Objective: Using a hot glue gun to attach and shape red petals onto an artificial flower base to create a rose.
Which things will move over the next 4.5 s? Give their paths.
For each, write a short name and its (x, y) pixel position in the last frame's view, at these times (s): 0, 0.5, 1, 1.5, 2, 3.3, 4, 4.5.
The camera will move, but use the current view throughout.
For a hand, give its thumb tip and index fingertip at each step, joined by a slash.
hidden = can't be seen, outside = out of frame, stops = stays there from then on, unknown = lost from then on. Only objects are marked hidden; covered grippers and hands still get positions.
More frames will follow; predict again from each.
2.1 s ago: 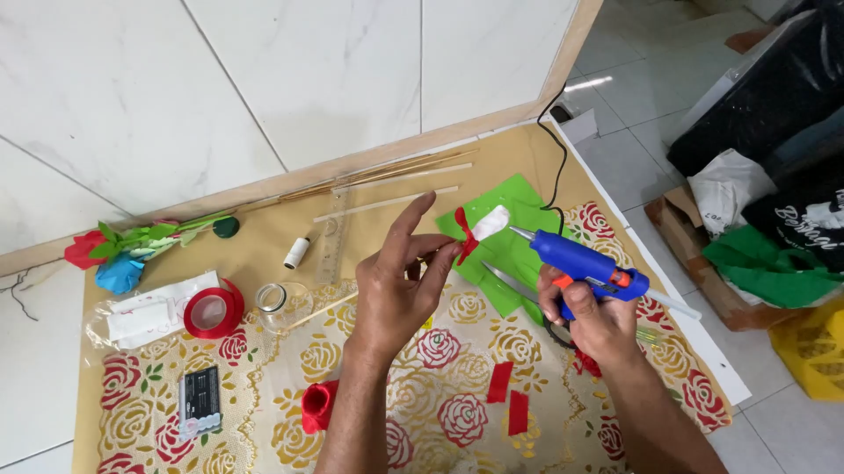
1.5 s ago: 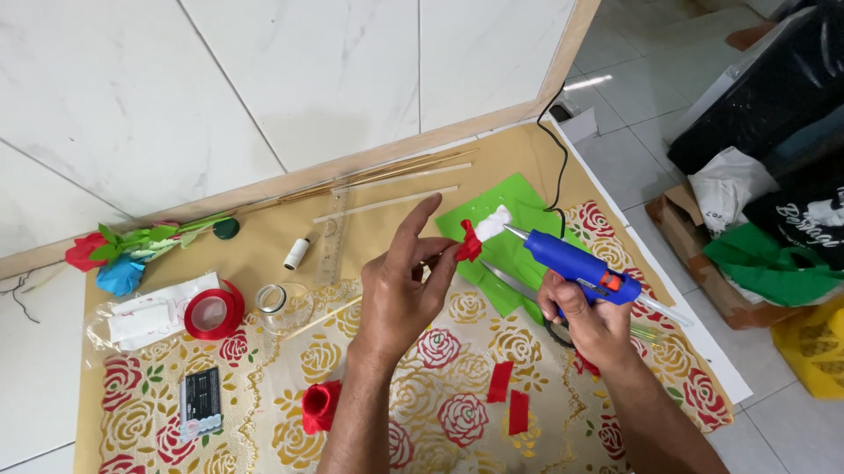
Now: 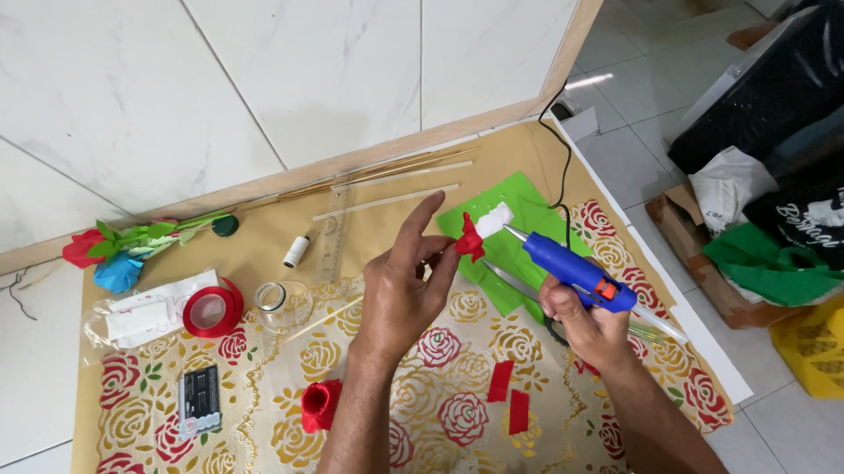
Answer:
blue hot glue gun: (576, 270) (567, 271) (579, 265) (581, 268) (567, 272) (589, 274) (595, 270) (581, 273)
right hand: (550, 286)/(542, 299) (547, 285)/(540, 291) (557, 281)/(548, 287) (562, 282)/(543, 286) (543, 288)/(533, 281) (571, 288)/(559, 291) (582, 292)/(555, 287) (563, 292)/(548, 292)

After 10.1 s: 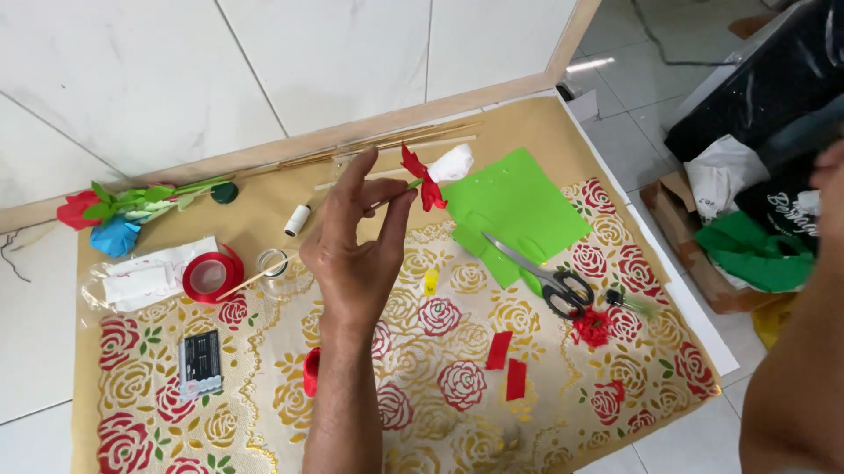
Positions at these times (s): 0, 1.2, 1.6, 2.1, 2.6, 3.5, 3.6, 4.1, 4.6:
red and white artificial flower on a stick: (430, 175) (388, 459) (442, 457) outside outside outside outside outside outside
red ribbon petal piece: (498, 350) (498, 350) (511, 346) (534, 419) (493, 444) (475, 454) (475, 453) (466, 444) (460, 460)
left hand: (404, 188)/(375, 158) outside/(336, 470) outside/(405, 442) outside outside outside outside outside outside/(412, 472)

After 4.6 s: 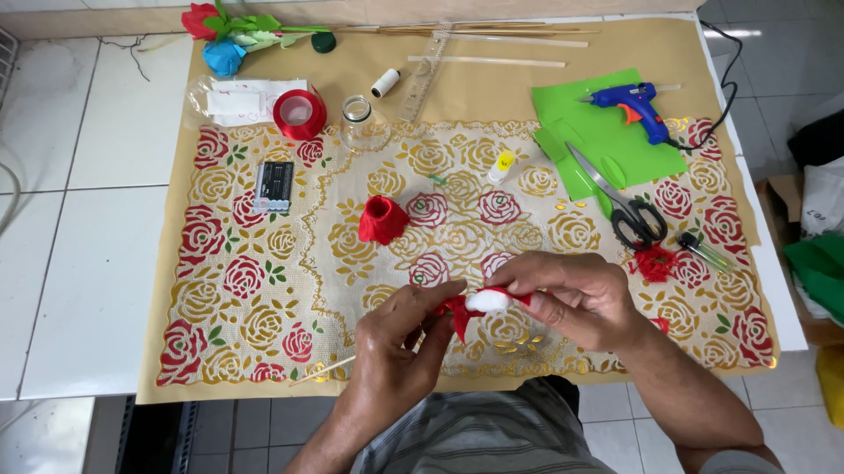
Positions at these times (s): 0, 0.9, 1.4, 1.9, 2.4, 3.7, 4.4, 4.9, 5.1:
blue hot glue gun: (629, 99) (629, 99) (629, 99) (629, 99) (629, 99) (629, 99) (686, 63) (775, 54) (752, 86)
red and white artificial flower on a stick: (466, 305) (463, 302) (461, 298) (461, 295) (467, 298) (481, 236) (597, 103) (639, 60) (628, 60)
red ribbon petal piece: (508, 292) (503, 287) (496, 287) (503, 286) (505, 277) (514, 211) (619, 76) (659, 31) (647, 36)
left hand: (451, 319)/(461, 284) (453, 317)/(457, 283) (450, 314)/(453, 280) (453, 311)/(452, 276) (456, 313)/(457, 280) (467, 261)/(447, 222) (567, 136)/(567, 87) (609, 92)/(613, 44) (601, 94)/(603, 49)
right hand: (526, 304)/(512, 294) (522, 295)/(508, 282) (501, 312)/(503, 299) (517, 295)/(520, 280) (500, 305)/(510, 274) (656, 115)/(656, 103) (691, 99)/(697, 84) (742, 103)/(740, 91) (721, 121)/(709, 120)

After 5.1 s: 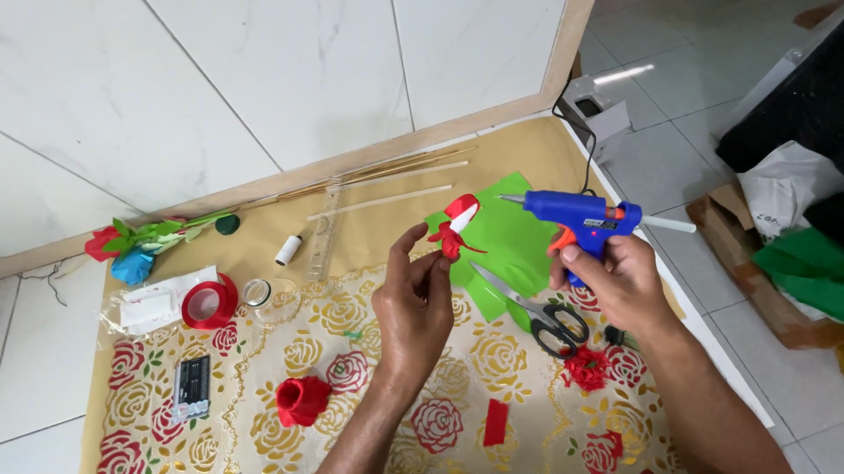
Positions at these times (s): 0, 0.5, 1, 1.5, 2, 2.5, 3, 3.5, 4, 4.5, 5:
blue hot glue gun: (580, 216) (563, 230) (561, 243) (561, 242) (586, 241) (582, 245) (574, 253) (582, 250) (584, 247) (586, 250) (568, 263)
red and white artificial flower on a stick: (452, 230) (460, 233) (461, 233) (460, 232) (455, 230) (463, 233) (474, 237) stops
red ribbon petal piece: (463, 204) (468, 205) (469, 206) (470, 206) (465, 203) (476, 203) (488, 208) stops
left hand: (439, 263)/(425, 229) (445, 264)/(431, 229) (445, 265)/(431, 229) (445, 265)/(433, 231) (441, 261)/(427, 234) (447, 263)/(424, 240) (457, 265)/(429, 240) stops
right hand: (565, 253)/(558, 249) (553, 263)/(544, 263) (548, 275)/(548, 276) (548, 276)/(545, 276) (559, 271)/(552, 260) (564, 269)/(552, 258) (556, 270)/(547, 269) (568, 269)/(557, 287) (572, 268)/(557, 291) (572, 270)/(556, 288) (552, 281)/(542, 277)

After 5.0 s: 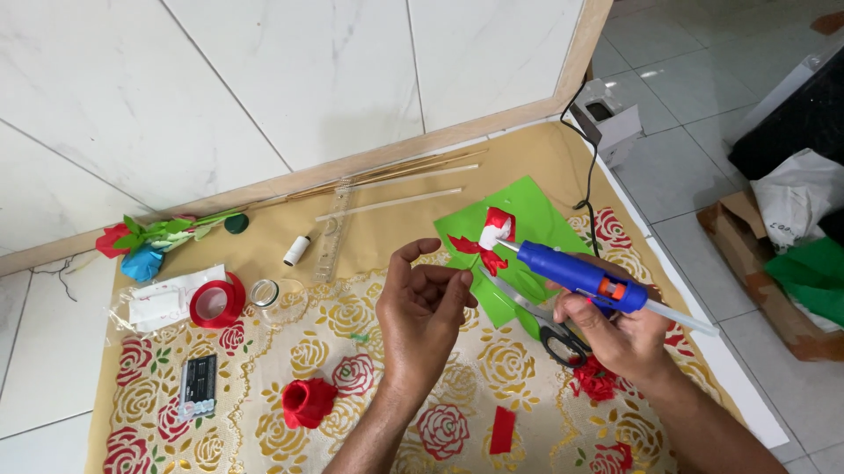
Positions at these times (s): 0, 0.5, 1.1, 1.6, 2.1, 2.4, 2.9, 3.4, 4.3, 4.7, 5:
blue hot glue gun: (580, 275) (587, 274) (595, 269) (603, 265) (602, 264) (604, 260) (605, 265) (593, 269) (580, 218) (572, 216) (571, 215)
red and white artificial flower on a stick: (484, 246) (485, 246) (483, 246) (485, 249) (485, 249) (485, 249) (487, 250) (483, 249) (423, 223) (415, 222) (413, 222)
red ribbon petal piece: (501, 217) (502, 219) (500, 217) (503, 220) (504, 220) (503, 220) (506, 221) (501, 220) (435, 193) (428, 191) (425, 190)
left hand: (464, 277)/(437, 246) (464, 277)/(436, 246) (462, 278)/(433, 248) (464, 280)/(439, 252) (464, 278)/(439, 251) (464, 279)/(439, 251) (467, 280)/(440, 252) (464, 278)/(439, 251) (406, 258)/(374, 231) (399, 257)/(367, 230) (397, 256)/(364, 229)
right hand: (563, 292)/(553, 288) (572, 292)/(564, 290) (582, 288)/(566, 305) (590, 292)/(586, 299) (597, 291)/(576, 289) (599, 290)/(579, 284) (596, 293)/(591, 299) (584, 298)/(571, 308) (571, 282)/(566, 223) (564, 282)/(563, 220) (561, 278)/(561, 218)

